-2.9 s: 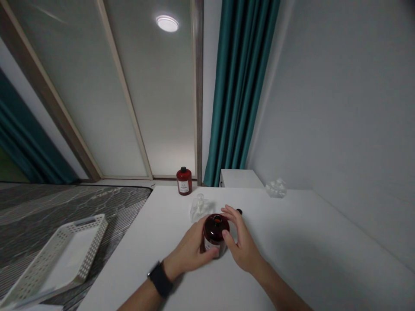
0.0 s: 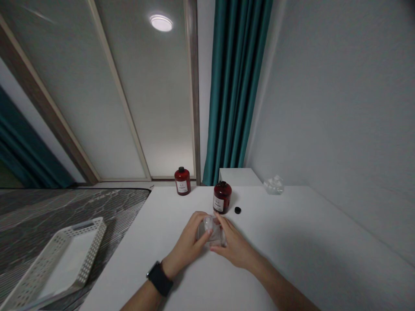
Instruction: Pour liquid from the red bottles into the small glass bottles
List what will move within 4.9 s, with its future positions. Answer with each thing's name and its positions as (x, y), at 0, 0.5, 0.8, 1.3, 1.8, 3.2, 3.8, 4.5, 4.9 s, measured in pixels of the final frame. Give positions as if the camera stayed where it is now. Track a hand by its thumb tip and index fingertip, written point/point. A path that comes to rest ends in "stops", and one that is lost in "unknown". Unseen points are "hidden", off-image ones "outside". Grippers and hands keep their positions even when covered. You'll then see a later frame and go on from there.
clear pump top with tube: (209, 222) (211, 222) (209, 220) (210, 218) (211, 217) (222, 223) (225, 227) stops
left hand: (210, 229)/(213, 220) (213, 228)/(215, 225) (211, 225)/(211, 223) (208, 227)/(211, 219) (202, 219)/(203, 217) (217, 242)/(213, 217) (218, 245)/(215, 218) stops
right hand: (212, 248)/(212, 211) (214, 247)/(213, 219) (211, 246)/(211, 220) (213, 243)/(214, 216) (213, 244)/(214, 215) (219, 229)/(221, 210) (222, 231)/(221, 209) (220, 228)/(222, 209) (219, 230)/(219, 212)

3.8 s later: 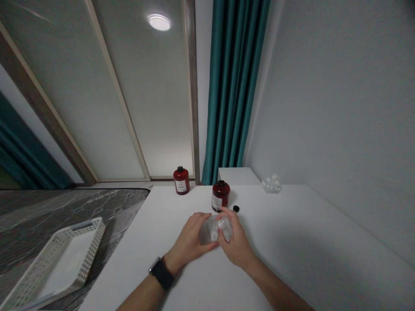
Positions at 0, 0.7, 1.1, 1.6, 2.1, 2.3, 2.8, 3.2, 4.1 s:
clear pump top with tube: (223, 225) (224, 225) (223, 224) (224, 224) (223, 224) (228, 219) (238, 210) (241, 209) hidden
right hand: (221, 229)/(220, 208) (219, 226)/(220, 208) (218, 228)/(218, 211) (219, 226)/(218, 211) (219, 226)/(218, 212) (225, 221)/(226, 206) (232, 213)/(238, 199) (233, 211)/(242, 197) unknown

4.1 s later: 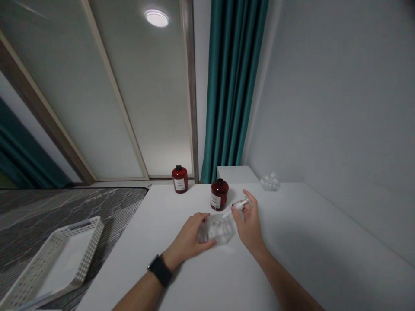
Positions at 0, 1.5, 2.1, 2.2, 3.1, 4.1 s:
red bottle with white label: (219, 195) (219, 195) (219, 195) (219, 195) (218, 195) (228, 222)
small clear glass bottle: (216, 230) (216, 229) (217, 229) (216, 229) (205, 221) (202, 217)
left hand: (213, 241)/(212, 217) (210, 239)/(210, 216) (210, 239)/(210, 216) (210, 239)/(210, 216) (200, 229)/(200, 210) (198, 225)/(197, 206)

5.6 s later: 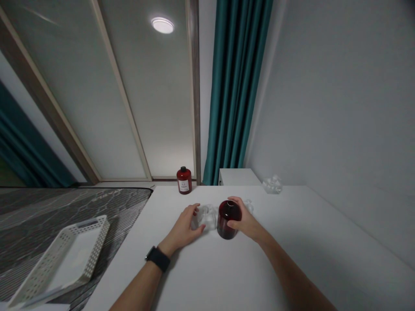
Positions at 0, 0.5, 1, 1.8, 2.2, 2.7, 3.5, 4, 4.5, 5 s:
red bottle with white label: (229, 219) (227, 216) (226, 218) (229, 216) (240, 225) (239, 227) (236, 232) (238, 229) stops
small clear glass bottle: (206, 218) (207, 217) (207, 221) (201, 215) (211, 226) (211, 226) (213, 230) stops
left hand: (202, 225)/(201, 206) (208, 227)/(202, 204) (210, 230)/(204, 206) (205, 221)/(194, 193) (215, 236)/(208, 203) (214, 236)/(208, 203) (216, 244)/(212, 216) stops
right hand: (226, 225)/(228, 200) (224, 222)/(226, 201) (219, 223)/(224, 204) (223, 230)/(225, 202) (235, 238)/(236, 208) (234, 238)/(237, 208) (238, 244)/(227, 215) (239, 242)/(226, 212) stops

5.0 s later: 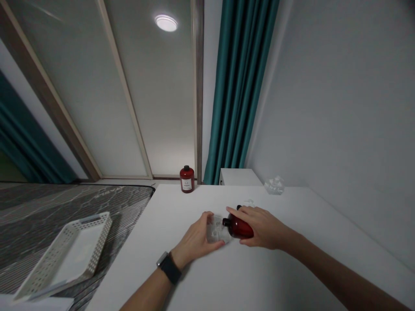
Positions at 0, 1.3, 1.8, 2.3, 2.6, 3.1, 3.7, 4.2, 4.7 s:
left hand: (221, 244)/(215, 217) (223, 245)/(216, 219) (223, 244)/(216, 219) (224, 246)/(216, 220) (224, 246)/(217, 218) (225, 247)/(225, 224) (226, 246)/(225, 225) stops

